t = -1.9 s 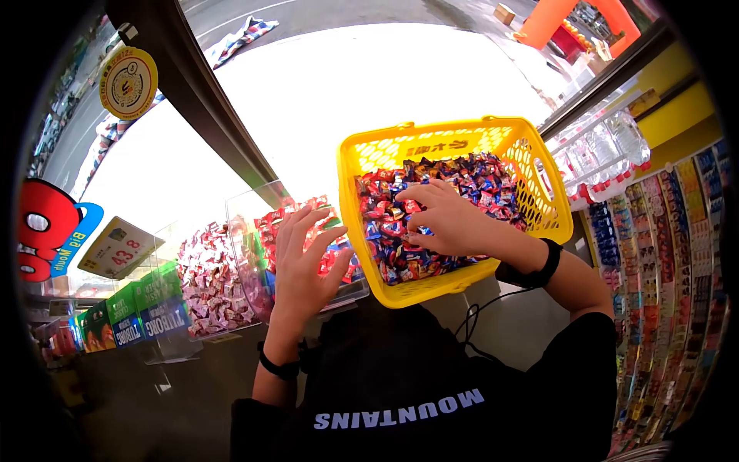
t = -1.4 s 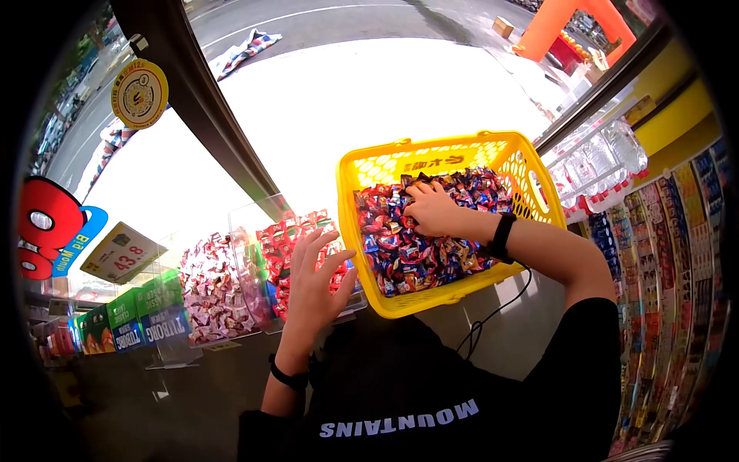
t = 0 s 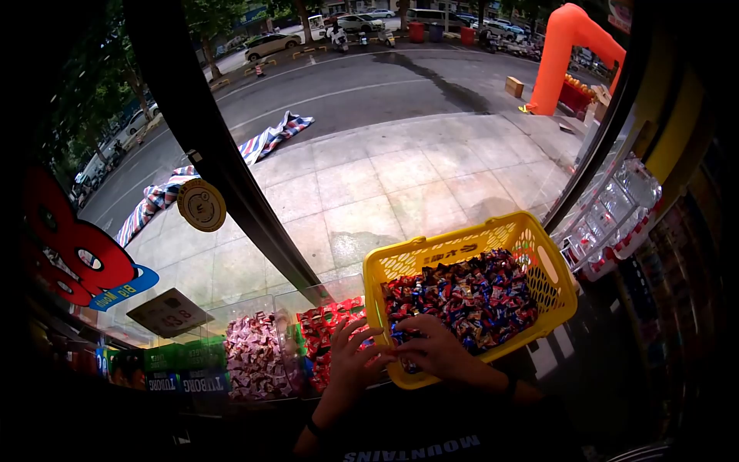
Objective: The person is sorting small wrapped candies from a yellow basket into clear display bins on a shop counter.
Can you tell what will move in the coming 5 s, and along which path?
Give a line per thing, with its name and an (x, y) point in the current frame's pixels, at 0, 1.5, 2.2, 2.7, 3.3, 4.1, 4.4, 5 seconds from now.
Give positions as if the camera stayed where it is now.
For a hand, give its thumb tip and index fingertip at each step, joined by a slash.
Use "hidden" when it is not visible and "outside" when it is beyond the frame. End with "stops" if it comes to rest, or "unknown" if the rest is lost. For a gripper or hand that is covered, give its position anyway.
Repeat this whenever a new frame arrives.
red wrapped candy: hidden hidden hidden hidden hidden (372, 362) (389, 352) (405, 354)
left hand: (391, 358)/(388, 350) (390, 361)/(390, 350) (343, 359)/(336, 355) (344, 358)/(336, 354) (348, 360)/(343, 353) (390, 358)/(391, 338) (387, 353)/(389, 344) (399, 364)/(401, 346)
right hand: (400, 358)/(400, 349) (400, 355)/(394, 347) (427, 334)/(420, 312) (409, 312)/(403, 286) (413, 307)/(408, 287) (404, 379)/(382, 364) (409, 360)/(402, 349) (419, 362)/(420, 355)

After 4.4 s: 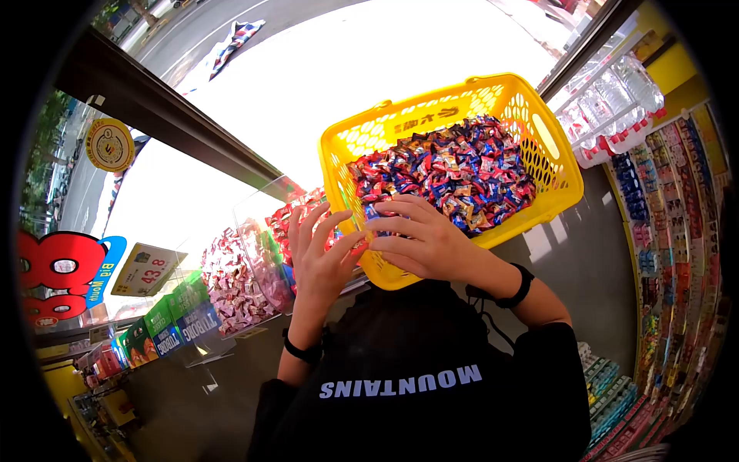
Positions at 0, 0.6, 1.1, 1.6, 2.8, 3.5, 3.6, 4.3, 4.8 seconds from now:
red wrapped candy: (360, 247) (381, 248) (386, 248) hidden hidden hidden hidden hidden hidden
left hand: (360, 248)/(359, 237) (377, 260)/(374, 238) (377, 259)/(373, 244) (305, 253)/(294, 247) (303, 250)/(297, 240) (300, 255)/(294, 244) (299, 251)/(293, 239) (363, 250)/(371, 232) (371, 248)/(374, 233)
right hand: (386, 255)/(374, 243) (399, 257)/(398, 248) (405, 252)/(408, 247) (407, 238)/(406, 232) (396, 196)/(375, 177) (391, 171)/(373, 169) (393, 177)/(366, 173) (403, 279)/(374, 266) (393, 247)/(388, 237)

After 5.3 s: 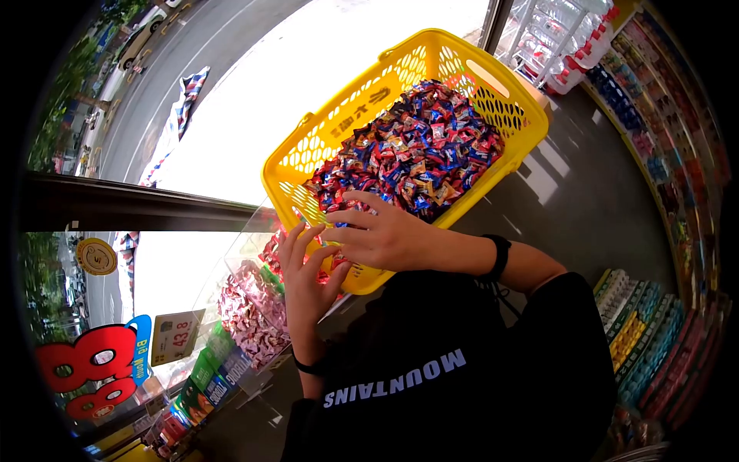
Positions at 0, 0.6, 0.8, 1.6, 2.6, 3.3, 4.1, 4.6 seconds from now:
red wrapped candy: (339, 259) (312, 255) hidden hidden hidden hidden hidden hidden
red wrapped candy: hidden hidden hidden hidden (315, 263) (333, 270) (334, 269) (331, 276)
left hand: (344, 264)/(336, 248) (312, 264)/(300, 250) (297, 271)/(283, 265) (308, 293)/(296, 284) (299, 289)/(279, 272) (332, 275)/(323, 270) (322, 278)/(321, 270) (331, 284)/(319, 275)
right hand: (349, 257)/(343, 248) (352, 247)/(336, 240) (352, 243)/(340, 237) (350, 209)/(332, 202) (327, 260)/(299, 262) (344, 271)/(324, 264) (346, 266)/(339, 256) (341, 272)/(342, 265)

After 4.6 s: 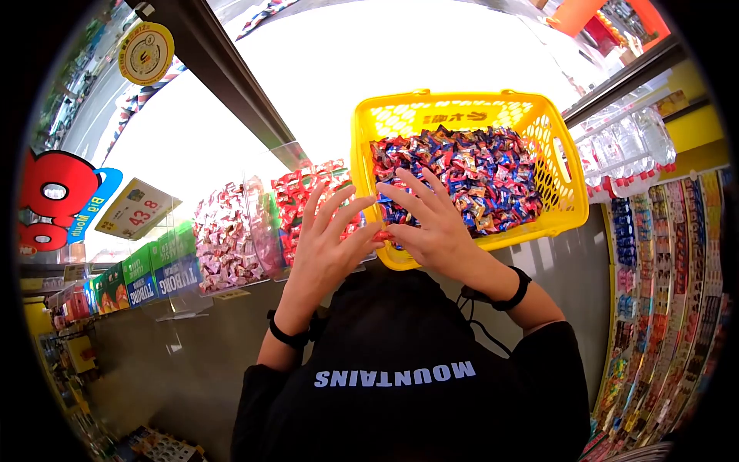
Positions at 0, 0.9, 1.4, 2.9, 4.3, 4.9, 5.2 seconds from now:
left hand: (375, 243)/(373, 228) (334, 242)/(322, 236) (328, 237)/(323, 227) (370, 236)/(379, 221) (338, 256)/(335, 235) (330, 233)/(330, 199) (361, 211)/(375, 172)
right hand: (394, 236)/(399, 231) (414, 166)/(399, 148) (397, 170)/(399, 145) (400, 237)/(400, 225) (367, 255)/(359, 244) (364, 259)/(349, 231) (438, 259)/(442, 224)

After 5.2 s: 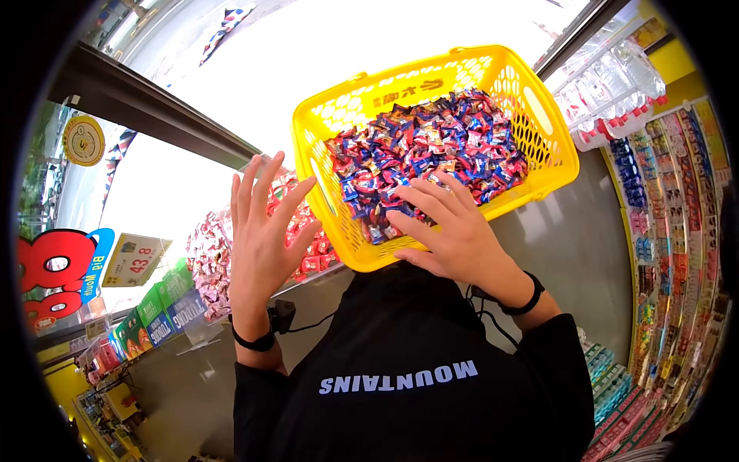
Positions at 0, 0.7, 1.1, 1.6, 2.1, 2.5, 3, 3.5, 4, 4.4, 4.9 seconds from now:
red wrapped candy: hidden hidden hidden hidden hidden hidden (416, 155) (370, 223) (353, 219) (354, 209) (357, 221)
left hand: (310, 223)/(309, 181) (397, 140)/(405, 121) (350, 161)/(347, 155) (342, 167)/(339, 161) (346, 161)/(344, 157) (346, 165)/(337, 163) (403, 158)/(403, 150) (354, 229)/(356, 219) (337, 226)/(336, 219) (335, 215)/(332, 210) (349, 227)/(348, 211)
right hand: (402, 255)/(394, 217) (512, 190)/(516, 169) (512, 187)/(513, 171) (513, 187)/(517, 169) (512, 188)/(516, 169) (511, 190)/(515, 171) (508, 195)/(509, 176) (385, 231)/(380, 213) (358, 226)/(355, 207) (361, 216)/(360, 201) (369, 218)/(358, 208)

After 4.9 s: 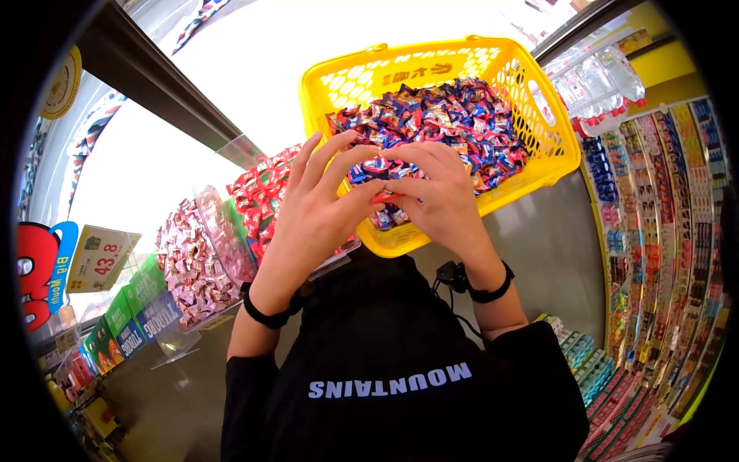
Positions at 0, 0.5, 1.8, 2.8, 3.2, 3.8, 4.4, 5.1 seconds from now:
red wrapped candy: (385, 198) (349, 193) hidden hidden hidden hidden hidden hidden
left hand: (374, 205)/(378, 185) (333, 199)/(331, 187) (307, 243)/(303, 229) (312, 236)/(308, 221) (303, 230)/(300, 213) stops
right hand: (395, 196)/(386, 182) (384, 196)/(382, 181) (504, 175)/(507, 169) (440, 144)/(421, 135) (462, 120)/(443, 101) (384, 165)/(345, 141) (388, 144)/(358, 129) (373, 133)/(348, 124)

